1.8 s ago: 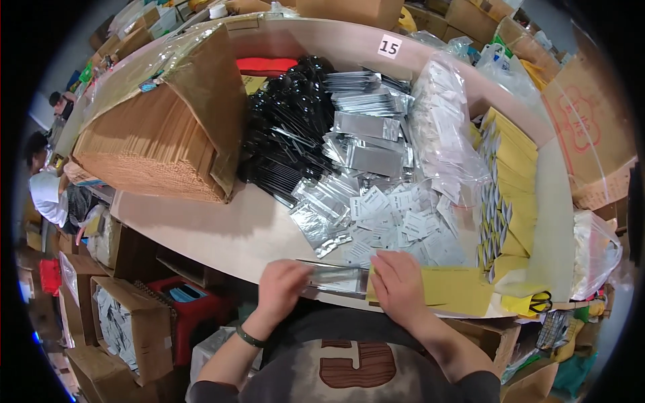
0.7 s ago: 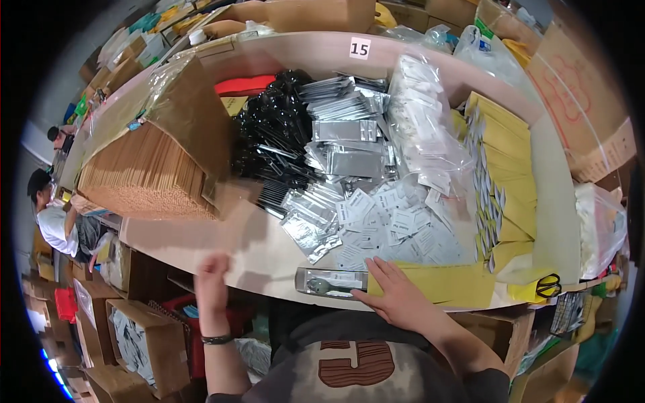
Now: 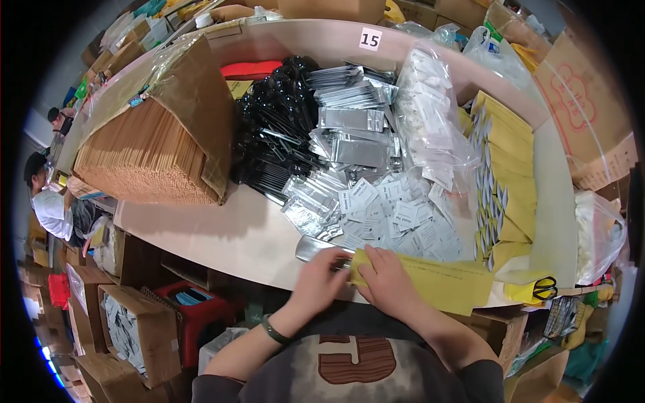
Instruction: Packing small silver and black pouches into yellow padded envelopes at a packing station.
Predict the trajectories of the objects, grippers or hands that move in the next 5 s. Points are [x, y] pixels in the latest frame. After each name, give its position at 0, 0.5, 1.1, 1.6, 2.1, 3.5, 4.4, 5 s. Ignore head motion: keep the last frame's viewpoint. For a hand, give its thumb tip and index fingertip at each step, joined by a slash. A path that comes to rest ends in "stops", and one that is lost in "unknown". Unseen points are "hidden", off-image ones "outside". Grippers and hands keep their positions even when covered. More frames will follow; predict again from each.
metal loading scoop: [321, 252] [348, 234] [376, 240] [340, 276] [343, 277] [323, 274] stops
yellow envelope: [423, 279] [515, 232] [513, 250] stops
black plastic spoon: hidden hidden hidden hidden hidden [247, 230] [262, 241] [320, 261]
small silver pouch: hidden hidden hidden hidden hidden hidden [341, 210] [334, 270]
small white packet: hidden hidden hidden hidden [395, 216] [367, 180] [344, 205] hidden
left hand: [352, 274]/[343, 257] [317, 268]/[306, 250] [347, 279]/[343, 259] [319, 292]/[334, 255] [324, 293]/[324, 255] [251, 250]/[239, 219] [256, 257]/[253, 241] [295, 272]/[308, 260]
right hand: [361, 288]/[361, 266] [461, 229]/[469, 225] [385, 277]/[400, 280] [363, 274]/[369, 272] [407, 226]/[408, 220] [370, 192]/[374, 189] [350, 219]/[349, 194] [356, 288]/[355, 274]

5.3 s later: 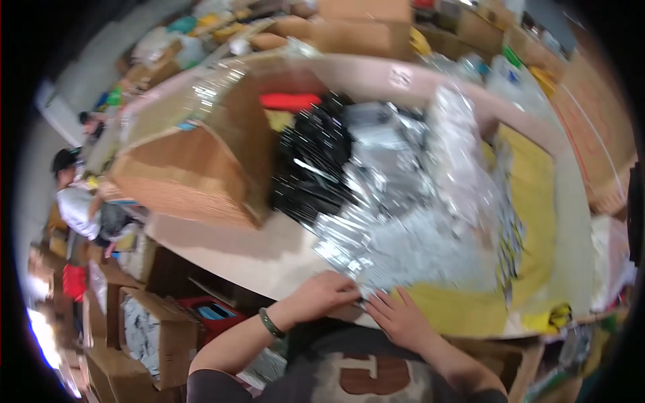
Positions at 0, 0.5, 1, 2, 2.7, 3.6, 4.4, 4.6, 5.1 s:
metal loading scoop: [361, 300] [361, 300] [361, 300] [368, 306] [410, 283] [367, 305] [351, 301] stops
yellow envelope: [451, 308] [451, 308] [451, 308] [466, 309] [529, 296] stops
yellow envelope: hidden hidden hidden hidden [473, 311] [442, 309] stops
small white packet: hidden hidden hidden hidden hidden [470, 234] [394, 205] [396, 213] [398, 217]
left hand: [342, 303]/[359, 295] [228, 167]/[216, 178] [292, 290]/[295, 287] [352, 312]/[355, 290] [373, 316]/[377, 294] [352, 324]/[354, 288] [297, 218]/[299, 208] [306, 206]/[311, 200] [302, 196]/[305, 192]
right hand: [381, 322]/[369, 307] [380, 325]/[373, 311] [393, 323]/[383, 309] [394, 323]/[388, 311] [409, 304]/[420, 305] [467, 233]/[466, 229] [401, 205]/[403, 201] [404, 210]/[407, 207] [406, 216]/[409, 213]

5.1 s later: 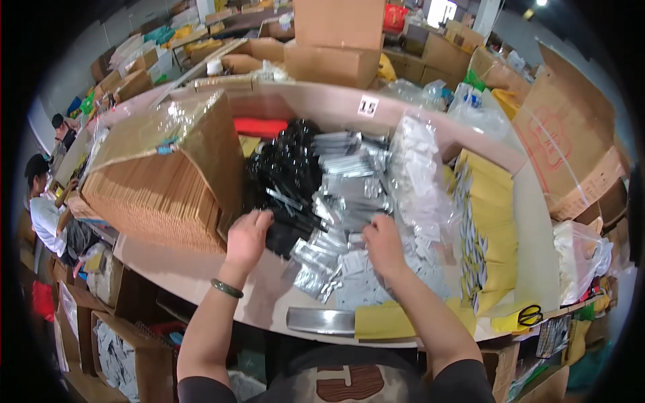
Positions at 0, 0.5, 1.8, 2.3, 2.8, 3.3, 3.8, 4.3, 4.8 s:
metal loading scoop: [321, 321] [321, 321] [321, 321] [321, 321] [326, 313] [351, 298] [369, 283] [329, 322] [323, 318]
yellow envelope: [403, 320] [403, 320] [403, 320] [403, 320] [416, 318] [497, 277] [495, 293] stops
black plastic spoon: hidden [317, 308] [329, 319] [329, 319] hidden hidden hidden hidden hidden
wooden chopsticks: hidden hidden [166, 222] [320, 307] hidden hidden hidden hidden hidden
small silver pouch: [363, 220] [326, 322] [328, 315] hidden hidden hidden hidden hidden hidden
left hand: [266, 223]/[269, 218] [306, 308]/[310, 299] [171, 271]/[177, 271] [309, 312]/[295, 303] [340, 326]/[325, 294] [333, 337]/[321, 321] [343, 316]/[334, 300] [312, 336]/[326, 304] [298, 324]/[289, 298]
right hand: [366, 237]/[368, 234] [335, 325]/[330, 309] [353, 345]/[345, 326] [348, 336]/[338, 318] [360, 335]/[355, 315] [451, 298]/[456, 280] [380, 320]/[393, 323] [352, 321]/[358, 321] [398, 266]/[395, 258]

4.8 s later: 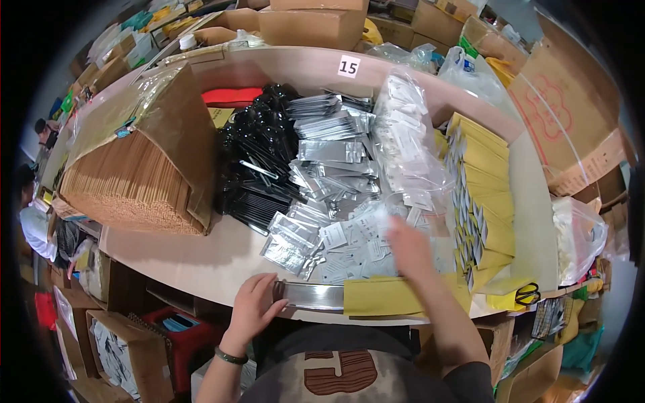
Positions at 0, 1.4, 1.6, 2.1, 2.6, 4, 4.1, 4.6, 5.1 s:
metal loading scoop: [310, 296] [305, 297] [305, 297] [305, 297] [305, 297] [320, 303] [338, 288] [372, 294] [328, 301]
yellow envelope: [398, 296] [398, 296] [398, 296] [398, 296] [398, 296] [419, 300] [448, 274] [494, 268] [494, 268]
yellow envelope: hidden hidden hidden hidden hidden hidden hidden [447, 299] [429, 296]
black plastic spoon: hidden hidden [283, 270] [299, 298] [299, 298] hidden hidden hidden hidden
left hand: [285, 303]/[274, 277] [242, 208]/[243, 206] [264, 273]/[267, 268] [159, 172]/[157, 176] [173, 165]/[157, 175] [314, 310]/[321, 278] [312, 294]/[307, 277] [337, 329]/[343, 312] [298, 317]/[305, 285]
right hand: [389, 239]/[386, 230] [326, 298]/[320, 283] [334, 300]/[331, 283] [335, 316]/[323, 306] [347, 314]/[335, 302] [348, 318]/[339, 302] [374, 294]/[373, 280] [367, 312]/[382, 298] [361, 293]/[368, 296]

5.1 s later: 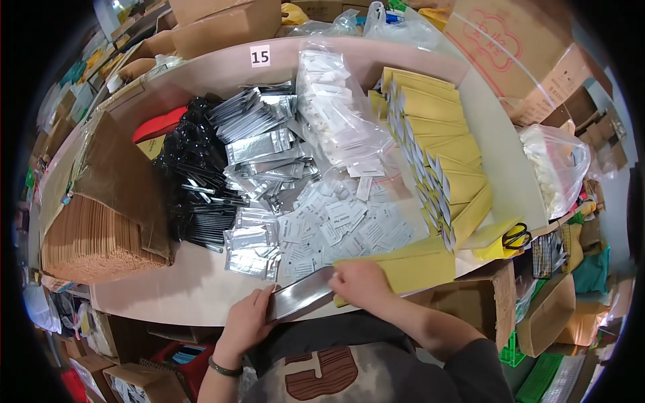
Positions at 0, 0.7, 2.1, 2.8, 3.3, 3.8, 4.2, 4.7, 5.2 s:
metal loading scoop: [301, 296] [299, 293] [281, 299] stops
yellow envelope: [398, 270] [378, 277] stops
black plastic spoon: hidden hidden hidden [230, 267] [281, 290] [281, 302] stops
wooden chopsticks: hidden hidden hidden hidden hidden hidden hidden [89, 198] [274, 295]
small silver pouch: hidden hidden hidden [263, 221] [292, 294] [295, 288] stops
small white packet: hidden [351, 212] [324, 234] hidden hidden hidden hidden hidden hidden
left hand: [278, 320]/[274, 286] [294, 310]/[279, 279] [194, 223]/[198, 218] [226, 293]/[222, 285] [261, 299]/[259, 298] [98, 193]/[81, 195] [125, 191]/[118, 181] [87, 213]/[84, 206] [229, 307]/[230, 303]
right hand: [333, 279]/[342, 280] [358, 206]/[357, 199] [339, 246]/[338, 244] [269, 245]/[267, 242] [313, 286]/[301, 272] [318, 301]/[299, 293] [322, 304]/[302, 298] [329, 312]/[310, 302] [336, 306]/[315, 298]

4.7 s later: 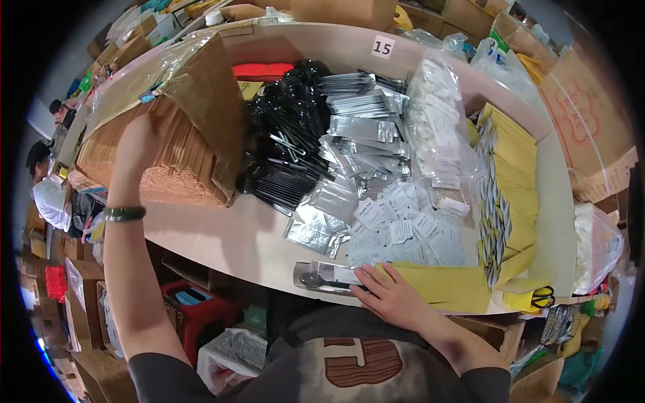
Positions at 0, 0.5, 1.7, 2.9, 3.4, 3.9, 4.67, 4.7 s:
metal loading scoop: [326, 278] [326, 278] hidden [351, 281] [350, 272] [338, 274] stops
yellow envelope: [433, 287] [433, 287] [449, 274] [524, 213] stops
yellow envelope: hidden hidden hidden [433, 284] [413, 279] stops
wooden chopsticks: [161, 113] [318, 271] hidden hidden hidden hidden hidden hidden
left hand: [154, 126]/[153, 119] [269, 267]/[271, 264] [326, 266]/[332, 249] [318, 290]/[330, 261] [308, 275]/[309, 255] [293, 268]/[295, 254] [341, 240]/[344, 228] [346, 238]/[349, 225]
right hand: [366, 304]/[354, 289] [375, 300]/[360, 286] [358, 282]/[357, 271] [358, 284]/[363, 282] [456, 221]/[455, 218] [434, 215]/[441, 201] [442, 214]/[442, 211] [445, 211]/[447, 208]

